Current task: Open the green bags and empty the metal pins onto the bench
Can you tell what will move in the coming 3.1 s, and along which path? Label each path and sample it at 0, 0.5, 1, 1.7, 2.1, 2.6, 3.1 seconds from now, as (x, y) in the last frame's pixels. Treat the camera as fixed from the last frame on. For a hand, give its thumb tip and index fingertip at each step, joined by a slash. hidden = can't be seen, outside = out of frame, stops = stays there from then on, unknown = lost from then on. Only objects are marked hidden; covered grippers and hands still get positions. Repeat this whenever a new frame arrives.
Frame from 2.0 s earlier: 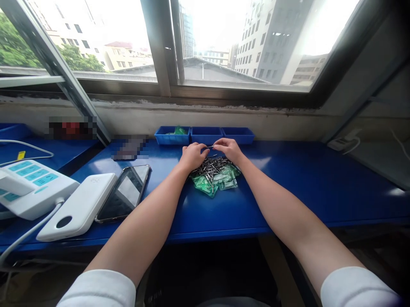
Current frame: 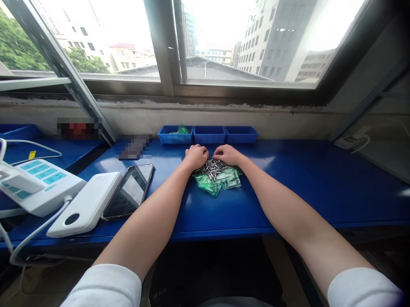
small metal pin: hidden (209, 156) (213, 148) (214, 149) (214, 146) (213, 144) hidden
left hand: (208, 152)/(208, 154) (205, 151)/(208, 153) (211, 148)/(210, 148) (212, 150)/(214, 149) (211, 148)/(213, 146) (211, 147)/(211, 144) (209, 151)/(209, 151)
right hand: (213, 158)/(214, 159) (210, 159)/(211, 158) (215, 150)/(215, 153) (216, 150)/(216, 153) (218, 146)/(218, 150) (221, 144)/(218, 143) (233, 145)/(239, 131)

